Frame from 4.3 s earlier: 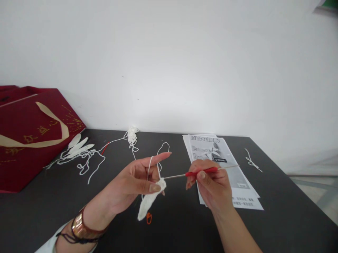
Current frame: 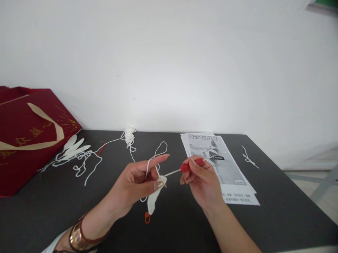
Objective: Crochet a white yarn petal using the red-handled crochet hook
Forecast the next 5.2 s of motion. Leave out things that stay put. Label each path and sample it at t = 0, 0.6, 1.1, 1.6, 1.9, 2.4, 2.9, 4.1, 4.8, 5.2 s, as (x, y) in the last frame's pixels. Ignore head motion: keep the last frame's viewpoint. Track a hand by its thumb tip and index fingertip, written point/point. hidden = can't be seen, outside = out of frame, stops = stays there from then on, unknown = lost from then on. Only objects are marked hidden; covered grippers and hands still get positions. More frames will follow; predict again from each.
white crocheted yarn petal: (155, 195) (154, 196) (153, 197) (154, 197) (151, 197) (150, 202) (149, 202) (154, 197) (149, 200) (148, 202)
left hand: (163, 182)/(165, 157) (165, 184)/(167, 157) (164, 184)/(167, 158) (165, 180)/(169, 156) (165, 181)/(169, 156) (164, 184)/(170, 159) (164, 184)/(170, 159) (163, 183)/(169, 159) (163, 182)/(170, 165) (163, 184)/(170, 166)

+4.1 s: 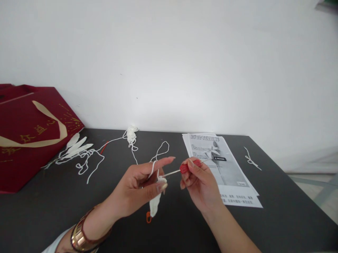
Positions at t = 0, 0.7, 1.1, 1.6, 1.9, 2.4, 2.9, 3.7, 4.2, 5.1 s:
red-handled crochet hook: (189, 166) (194, 167) (194, 169) (195, 171) (191, 169) (187, 167) (189, 166) (197, 172) (189, 172) (184, 174)
white crocheted yarn petal: (156, 197) (151, 200) (150, 202) (150, 204) (154, 201) (154, 198) (155, 198) (154, 198) (154, 196) (157, 188)
left hand: (165, 183)/(172, 159) (165, 182)/(172, 165) (166, 185)/(173, 166) (166, 186)/(175, 168) (167, 185)/(175, 163) (164, 182)/(171, 159) (163, 182)/(168, 158) (163, 183)/(170, 159) (165, 181)/(164, 145) (167, 171)/(159, 141)
right hand: (188, 161)/(185, 165) (193, 162)/(189, 166) (192, 163)/(188, 168) (192, 165)/(188, 171) (189, 163)/(186, 168) (186, 161)/(185, 166) (189, 160)/(187, 167) (196, 168)/(192, 170) (188, 166)/(183, 170) (177, 173)/(174, 171)

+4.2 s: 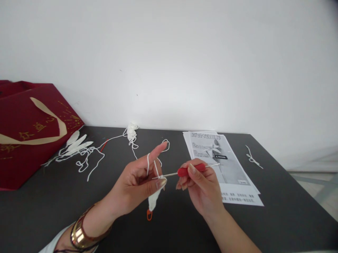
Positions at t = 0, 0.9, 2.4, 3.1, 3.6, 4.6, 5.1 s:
red-handled crochet hook: (190, 170) (185, 172) (196, 174) (198, 180) (200, 184) (182, 172) (179, 173)
white crocheted yarn petal: (154, 195) (158, 186) (142, 203) (134, 217) (130, 220) (150, 203) (154, 199)
left hand: (166, 179)/(165, 143) (168, 169)/(160, 138) (156, 192)/(169, 154) (149, 210)/(176, 174) (144, 220)/(177, 179) (163, 194)/(170, 152) (169, 185)/(168, 143)
right hand: (189, 165)/(185, 168) (178, 171)/(175, 169) (195, 174)/(190, 173) (199, 182)/(195, 182) (198, 189)/(194, 189) (181, 167)/(174, 171) (178, 165)/(174, 174)

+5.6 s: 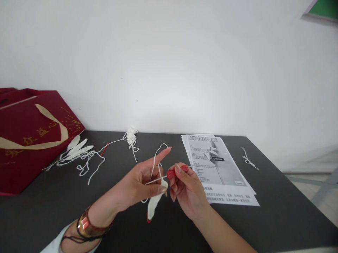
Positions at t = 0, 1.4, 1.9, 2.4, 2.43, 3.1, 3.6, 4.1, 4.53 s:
red-handled crochet hook: (176, 172) (180, 172) (183, 176) (181, 170) (180, 170) (186, 175) (179, 171) (188, 173) (189, 175)
white crocheted yarn petal: hidden (157, 187) (158, 183) (162, 180) (162, 180) (155, 181) (151, 193) (150, 204) (149, 206)
right hand: (176, 165)/(171, 172) (168, 173)/(169, 169) (169, 174)/(173, 169) (179, 165)/(172, 167) (179, 164)/(172, 167) (180, 173)/(176, 168) (180, 170)/(175, 171) (188, 167)/(185, 175) (190, 169)/(187, 175)

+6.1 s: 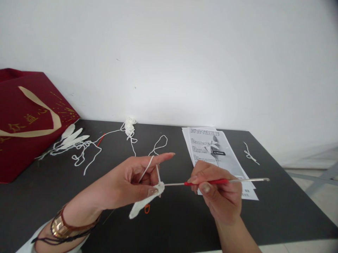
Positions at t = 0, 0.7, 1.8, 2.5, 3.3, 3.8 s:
red-handled crochet hook: (206, 183) (198, 199) (188, 199) (207, 172) (202, 168) (188, 161)
white crocheted yarn petal: (146, 200) (152, 192) (156, 181) (152, 194) (150, 203) (156, 186)
left hand: (159, 190)/(174, 156) (164, 176)/(169, 145) (165, 167)/(164, 144) (168, 184)/(175, 160) (165, 195)/(177, 169) (167, 174)/(172, 150)
right hand: (201, 185)/(194, 182) (189, 195)/(179, 191) (181, 194)/(173, 186) (205, 170)/(198, 172) (202, 160)/(198, 170) (187, 154)/(182, 160)

